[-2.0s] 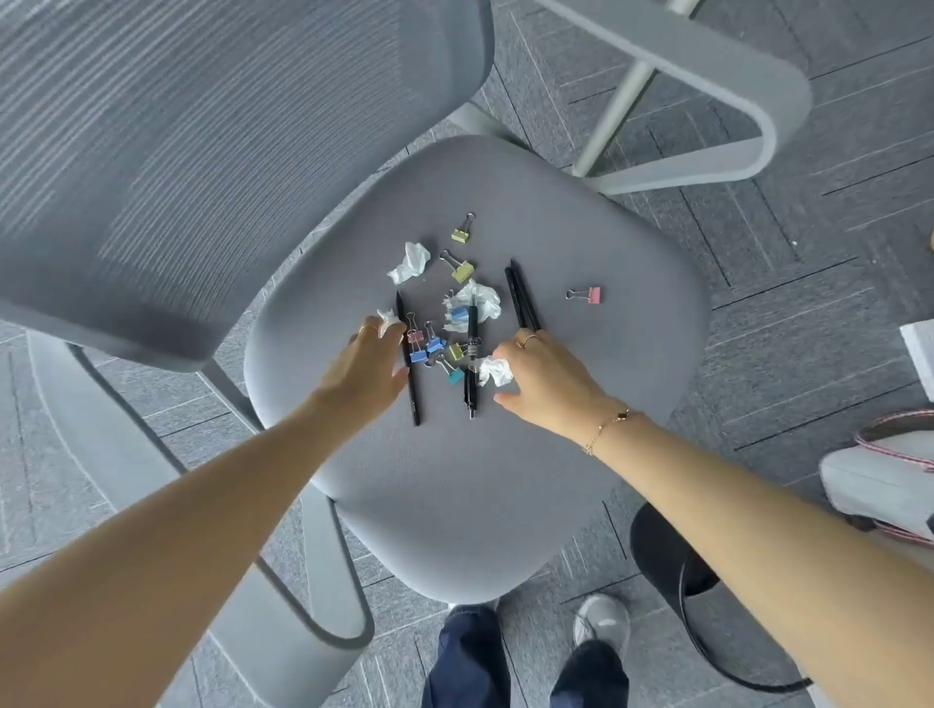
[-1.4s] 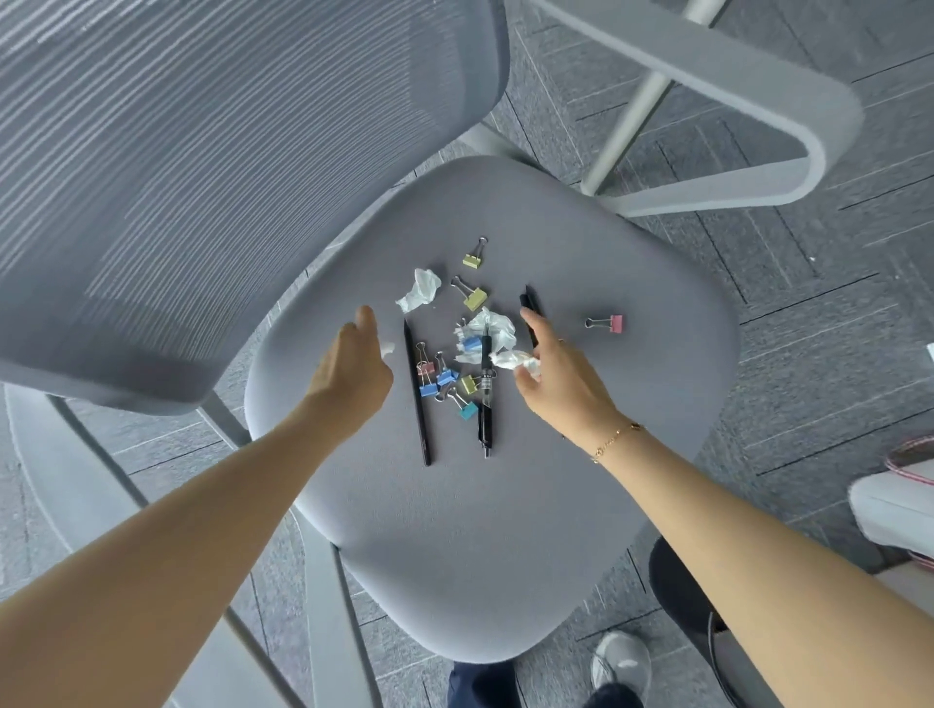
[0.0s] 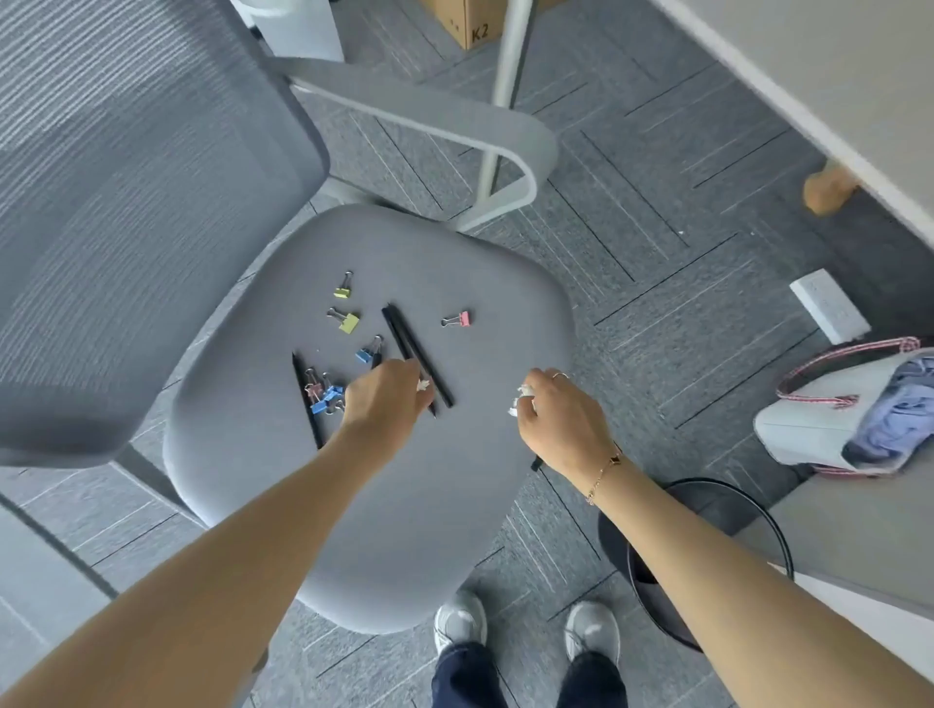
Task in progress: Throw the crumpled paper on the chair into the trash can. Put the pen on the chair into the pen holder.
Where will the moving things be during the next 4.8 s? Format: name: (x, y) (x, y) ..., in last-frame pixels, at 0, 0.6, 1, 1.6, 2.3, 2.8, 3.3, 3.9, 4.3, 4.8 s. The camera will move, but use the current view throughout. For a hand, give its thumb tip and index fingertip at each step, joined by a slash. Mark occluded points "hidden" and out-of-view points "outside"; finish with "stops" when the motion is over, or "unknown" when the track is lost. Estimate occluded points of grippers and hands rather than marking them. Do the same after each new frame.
crumpled white paper: (423, 384) (646, 499) (795, 577) (706, 547) hidden hidden hidden hidden hidden hidden
crumpled white paper: (520, 400) (812, 600) (822, 604) (754, 545) hidden hidden hidden hidden hidden hidden
thin black pen: (308, 400) (308, 400) (308, 400) (308, 400) (308, 400) (310, 386) (341, 361) (345, 367) (321, 393) (337, 372)
thick black pen: (370, 400) (370, 400) (370, 400) (370, 400) (370, 400) (370, 400) (370, 400) (349, 394) (324, 396) (325, 387)
pair of black pens: (417, 358) (417, 358) (417, 358) (417, 358) (417, 358) (420, 359) (413, 365) (413, 376) (425, 398) (491, 380)
left hand: (424, 381)/(406, 394) (674, 514)/(667, 503) (784, 592)/(781, 523) (646, 498)/(639, 473) (321, 433)/(313, 438) (311, 416)/(300, 423) (337, 400)/(332, 396) (351, 406)/(335, 415) (318, 432)/(308, 450) (338, 390)/(310, 413)
right hand: (531, 392)/(526, 392) (820, 609)/(816, 589) (829, 634)/(859, 584) (756, 549)/(750, 519) (466, 405)/(461, 387) (426, 368)/(437, 363) (420, 373)/(422, 373) (400, 371)/(422, 366) (411, 396)/(421, 391) (490, 387)/(505, 386)

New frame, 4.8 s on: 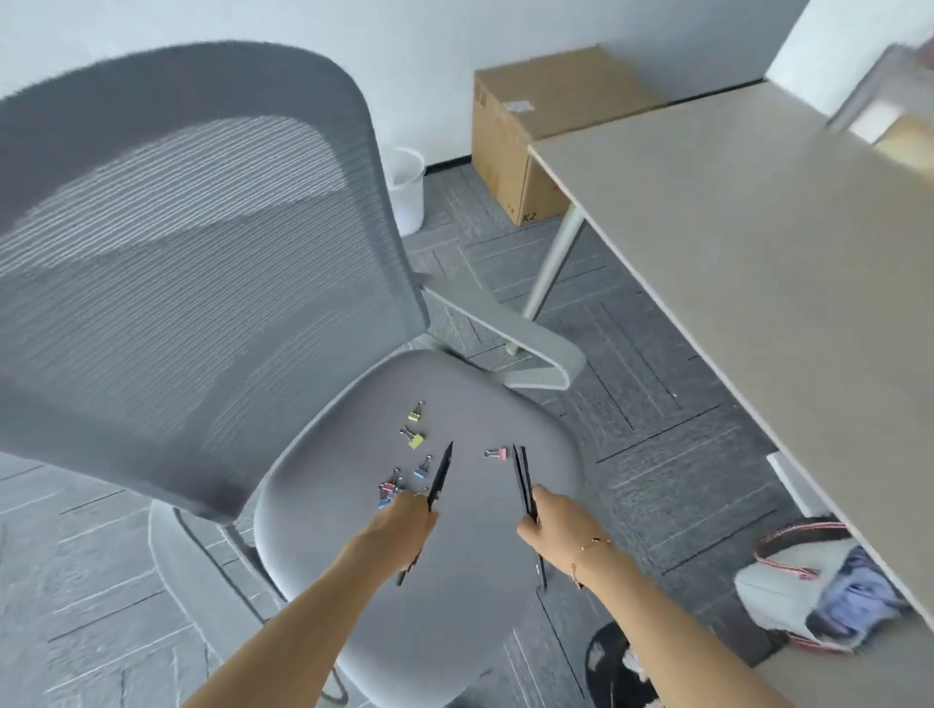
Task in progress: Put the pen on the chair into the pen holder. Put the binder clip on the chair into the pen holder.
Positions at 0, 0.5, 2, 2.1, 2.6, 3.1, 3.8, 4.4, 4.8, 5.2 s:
thin black pen: (435, 489) (635, 467) outside outside outside outside hidden hidden hidden hidden
thick black pen: (430, 499) (643, 485) outside outside hidden hidden hidden hidden hidden hidden
pair of black pens: (530, 511) (774, 580) outside outside outside outside hidden hidden hidden hidden
pink binder clip: (499, 454) (499, 454) (499, 454) (499, 454) (499, 454) (499, 454) (499, 454) (499, 454) (501, 452) (476, 467)
left hand: (434, 502)/(426, 516) (611, 490)/(596, 526) outside outside outside outside (360, 551)/(348, 523) (344, 538)/(332, 511) (377, 505)/(371, 497) (402, 486)/(385, 485)
right hand: (531, 517)/(542, 519) (773, 586)/(800, 625) outside outside outside outside (647, 498)/(632, 504) (517, 474)/(522, 478) (498, 462)/(500, 449) (480, 458)/(481, 456)

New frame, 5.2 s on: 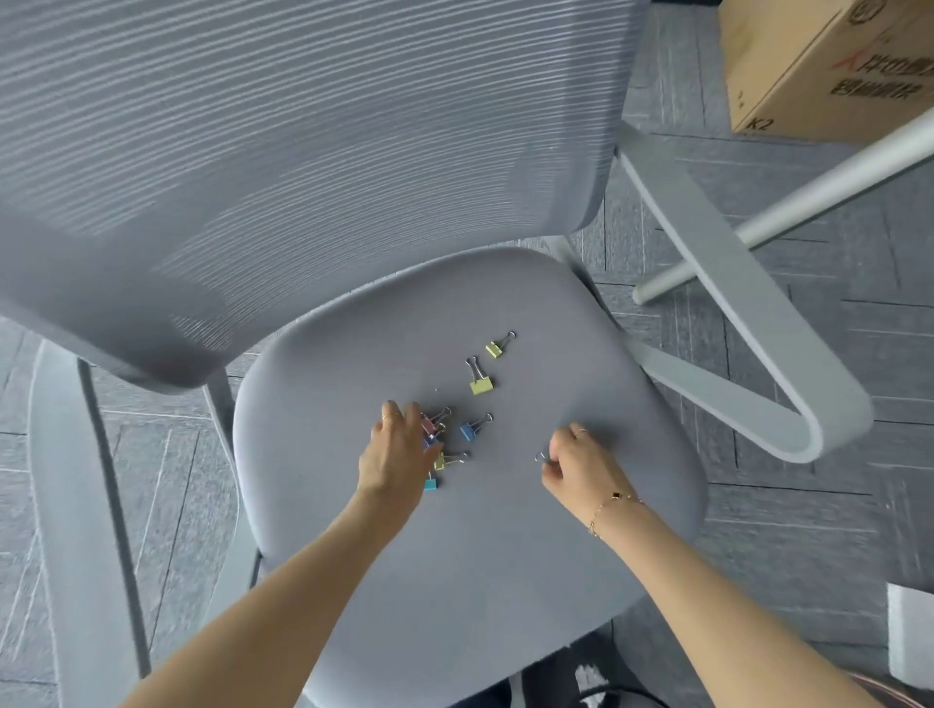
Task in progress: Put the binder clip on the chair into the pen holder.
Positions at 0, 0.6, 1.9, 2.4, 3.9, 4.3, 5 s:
bunch of blue and pink binder clips: (432, 429) (448, 427) (448, 427) (448, 427) (452, 423) (450, 427) (386, 431)
left hand: (434, 441)/(413, 426) (405, 446)/(412, 434) (375, 467)/(400, 432) (431, 529)/(413, 490) (468, 425)/(430, 409) (435, 463)/(422, 450) (364, 441)/(362, 451)
right hand: (556, 456)/(560, 457) (526, 385)/(522, 371) (515, 410)/(508, 385) (468, 460)/(500, 430) (470, 445)/(489, 441) (469, 494)/(492, 476) (455, 467)/(464, 470)

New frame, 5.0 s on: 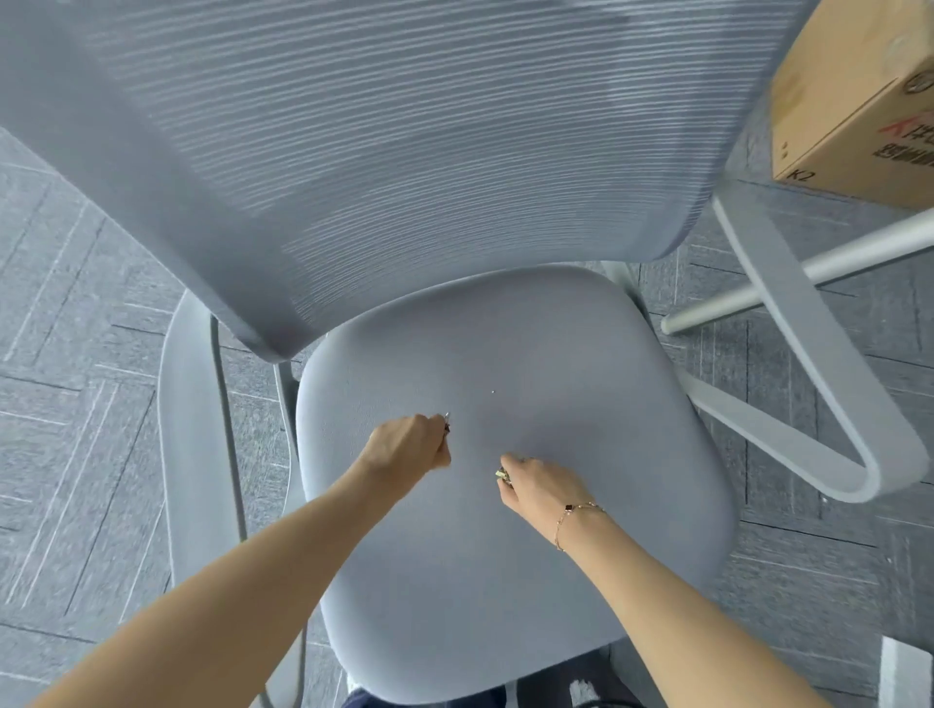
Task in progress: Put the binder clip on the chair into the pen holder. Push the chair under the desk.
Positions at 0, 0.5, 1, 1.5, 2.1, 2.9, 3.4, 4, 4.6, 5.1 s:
yellow binder clip: (502, 476) (604, 573) hidden hidden hidden hidden hidden hidden hidden hidden
bunch of blue and pink binder clips: (445, 425) (503, 517) hidden hidden hidden hidden hidden hidden hidden hidden
left hand: (427, 431)/(426, 441) (465, 533)/(471, 569) unknown
right hand: (508, 467)/(517, 471) (615, 573)/(639, 604) unknown

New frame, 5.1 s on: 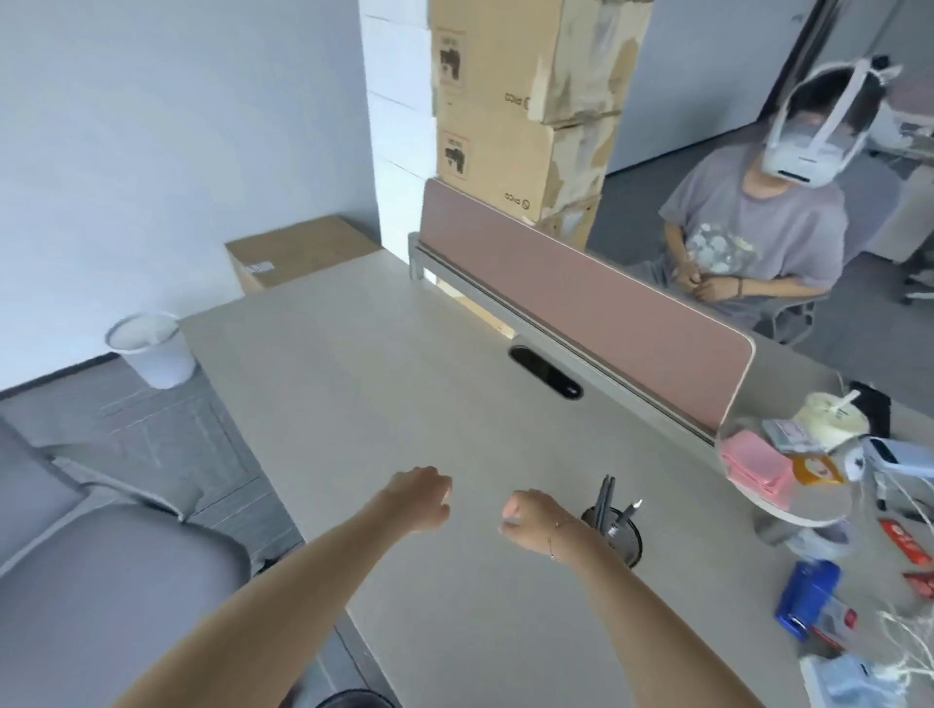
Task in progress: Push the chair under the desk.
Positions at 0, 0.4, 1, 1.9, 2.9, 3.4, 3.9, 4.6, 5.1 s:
gray mesh office chair: (102, 599) (102, 599) (102, 599) (102, 599) outside outside outside outside outside
left hand: (443, 497)/(444, 484) (165, 564)/(176, 563) outside outside outside outside outside outside outside
right hand: (509, 522)/(518, 519) (318, 539)/(322, 545) outside outside outside outside outside outside outside

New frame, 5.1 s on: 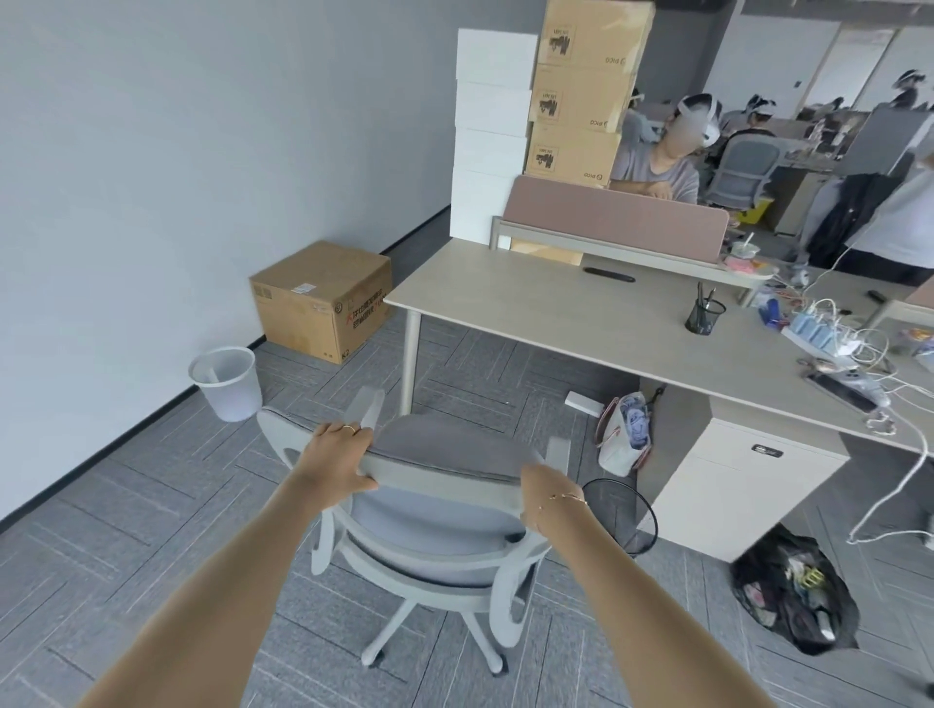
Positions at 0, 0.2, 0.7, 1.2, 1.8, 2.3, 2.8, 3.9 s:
gray mesh office chair: (433, 511) (440, 518) (439, 511) (439, 492) (439, 460) (455, 406) (491, 369) (513, 346)
left hand: (377, 477)/(365, 447) (394, 481)/(386, 450) (341, 454)/(350, 435) (372, 427)/(386, 404) (387, 405)/(392, 387) (412, 358)/(418, 340) (454, 321)/(454, 305) (485, 301)/(486, 288)
right hand: (533, 510)/(532, 479) (548, 517)/(552, 470) (540, 490)/(544, 448) (557, 454)/(567, 429) (539, 440)/(554, 417) (540, 382)/(557, 362) (569, 346)/(581, 325) (587, 322)/(599, 307)

